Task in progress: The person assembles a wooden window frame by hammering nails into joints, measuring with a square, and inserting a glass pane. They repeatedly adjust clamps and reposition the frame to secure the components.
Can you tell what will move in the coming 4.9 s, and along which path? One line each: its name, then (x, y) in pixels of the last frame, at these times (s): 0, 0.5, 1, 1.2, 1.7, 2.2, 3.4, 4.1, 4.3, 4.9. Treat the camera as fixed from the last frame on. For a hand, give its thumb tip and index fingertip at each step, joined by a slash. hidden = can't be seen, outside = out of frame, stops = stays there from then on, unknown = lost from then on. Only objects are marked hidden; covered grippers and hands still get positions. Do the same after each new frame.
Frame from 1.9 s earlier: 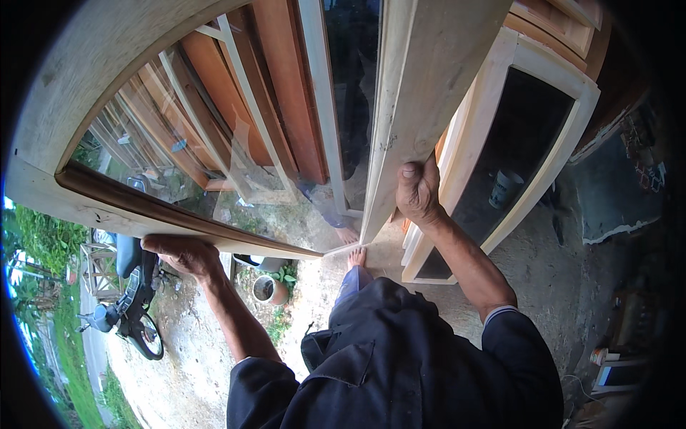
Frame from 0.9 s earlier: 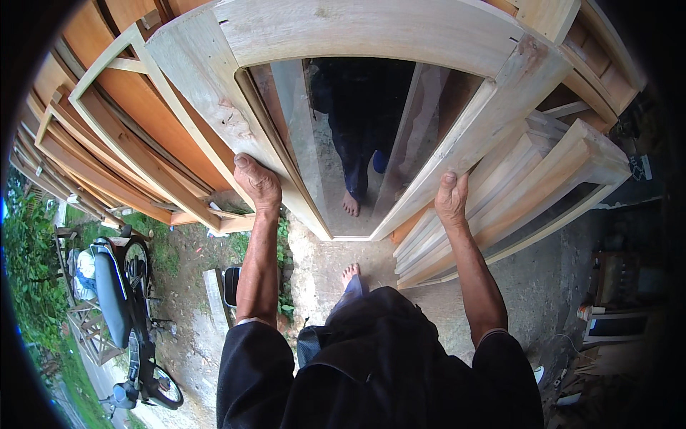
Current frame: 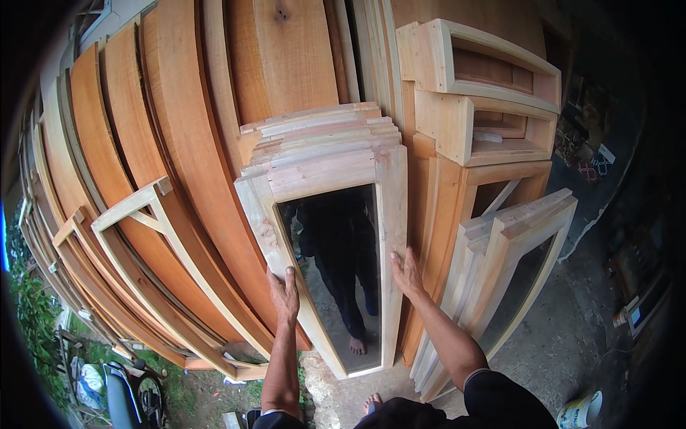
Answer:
pale wooden window frame with glass pane: (338, 268) (341, 271) (394, 287) stops
pale wooden window frame with glass pane: (517, 290) (517, 290) (517, 290) (494, 301) (488, 304) (479, 327) (515, 346) hidden hidden hidden
left hand: (288, 269)/(273, 261) (290, 272)/(265, 262) (413, 320)/(411, 309) (455, 323)/(448, 305) (465, 317)/(454, 311) (432, 360)/(433, 356) (456, 365)/(459, 356) (576, 417)/(576, 408) (595, 420)/(593, 409) unknown
right hand: (392, 255)/(407, 244) (394, 269)/(408, 246) (503, 301)/(502, 287) (550, 264)/(554, 254) (535, 264)/(534, 262) (549, 311)/(546, 300) (582, 426)/(585, 418) unknown

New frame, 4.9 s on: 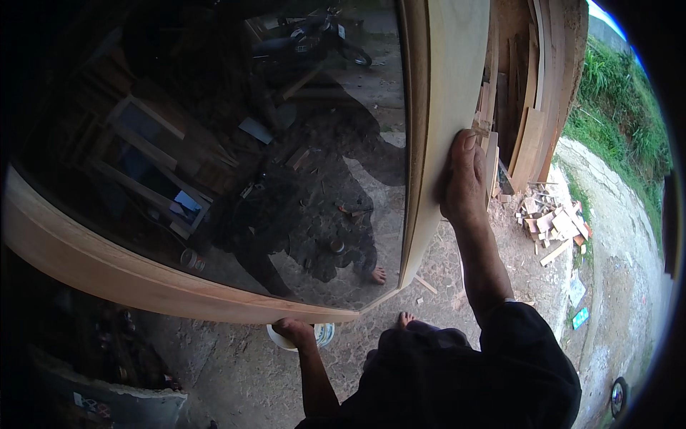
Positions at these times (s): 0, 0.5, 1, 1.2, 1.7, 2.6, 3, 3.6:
pale wooden window frame with glass pane: (268, 172) (334, 84) (348, 86) (351, 87) (363, 80) (380, 85) (374, 88) (383, 89)
left hand: (286, 321)/(277, 307) (260, 187)/(258, 197) (270, 113)/(268, 129) (281, 100)/(277, 114) (321, 74)/(313, 86) (365, 74)/(359, 81) (368, 80)/(362, 87) (372, 85)/(375, 81)
right hand: (465, 131)/(426, 139) (418, 92)/(397, 96) (388, 111)/(380, 120) (381, 113)/(372, 122) (380, 98)/(376, 111) (375, 97)/(366, 107) (377, 105)/(369, 115) (375, 103)/(371, 112)

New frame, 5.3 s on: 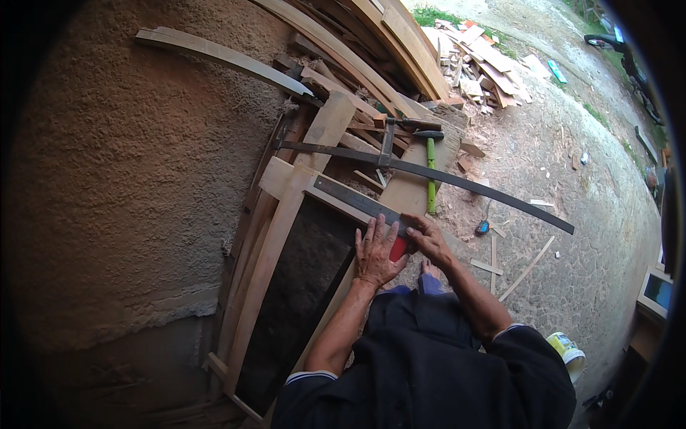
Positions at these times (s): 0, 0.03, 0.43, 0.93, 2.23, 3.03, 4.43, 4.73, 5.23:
hammer with green handle: (431, 163) (431, 163) (431, 163) (431, 163) (443, 159) (484, 113) (346, 145) (351, 142) (344, 156)
right hand: (408, 229)/(403, 214) (408, 230)/(403, 216) (408, 221)/(402, 213) (437, 188)/(443, 178) (442, 164)/(454, 160) (471, 112)/(476, 108) (354, 153)/(347, 139) (357, 156)/(351, 147) (354, 161)/(347, 152)

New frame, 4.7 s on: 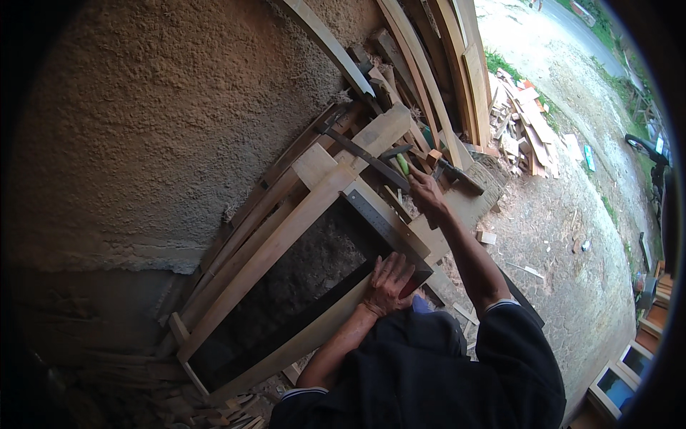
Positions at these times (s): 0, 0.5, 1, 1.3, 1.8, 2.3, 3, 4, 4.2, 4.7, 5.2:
hammer with green handle: (404, 166) (392, 177) (441, 232) (436, 244) (433, 241) (432, 211) (387, 167) (387, 188) (406, 173) (435, 228) (426, 231)
right hand: (403, 181)/(398, 169) (398, 185)/(392, 172) (432, 249)/(437, 251) (427, 265)/(427, 256) (431, 262)/(429, 253) (434, 229)/(435, 217) (397, 185)/(394, 170) (401, 203)/(395, 188) (408, 190)/(405, 175) (428, 261)/(428, 249) (425, 261)/(423, 254)

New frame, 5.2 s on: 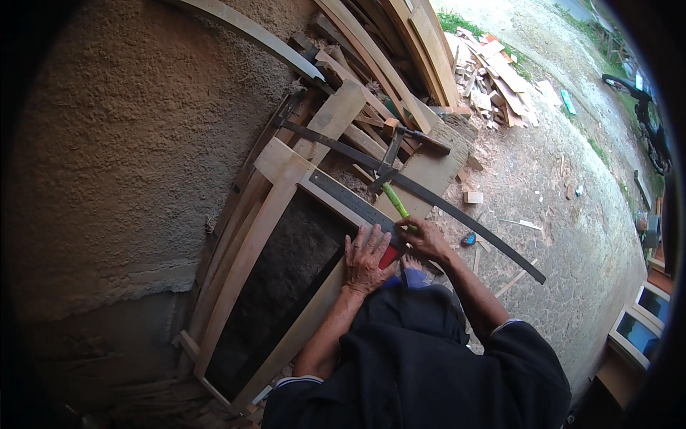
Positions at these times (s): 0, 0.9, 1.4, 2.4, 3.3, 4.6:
hammer with green handle: (396, 202) (366, 142) (345, 160) (351, 172) (392, 199) (396, 197)
left hand: (396, 263)/(388, 233) (393, 276)/(380, 247) (391, 275)/(380, 248) (391, 274)/(379, 247) (391, 265)/(383, 239) (393, 265)/(385, 238)
right hand: (402, 233)/(399, 226) (377, 161)/(373, 150) (362, 174)/(355, 160) (369, 185)/(360, 171) (395, 234)/(392, 227) (399, 230)/(395, 227)

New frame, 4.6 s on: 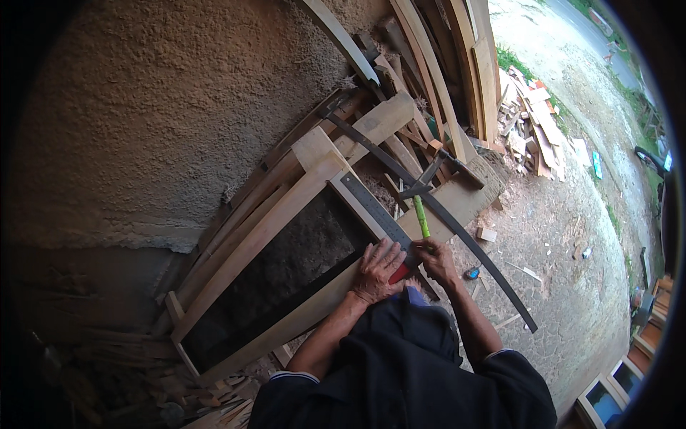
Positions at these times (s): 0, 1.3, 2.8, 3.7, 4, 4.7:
steel try square with red handle: (386, 223) (388, 220) (389, 220) (386, 225) (363, 237) (343, 266)
hammer with green handle: (421, 217) (423, 220) (425, 222) (425, 231) (419, 231) (427, 253)
left hand: (402, 280)/(402, 253) (405, 279)/(403, 253) (407, 279)/(403, 251) (397, 283)/(393, 264) (378, 287)/(373, 265) (343, 310)/(339, 288)
right hand: (417, 249)/(413, 244) (415, 252)/(417, 241) (416, 251)/(418, 241) (412, 260)/(412, 252) (409, 258)/(418, 241) (431, 275)/(434, 262)

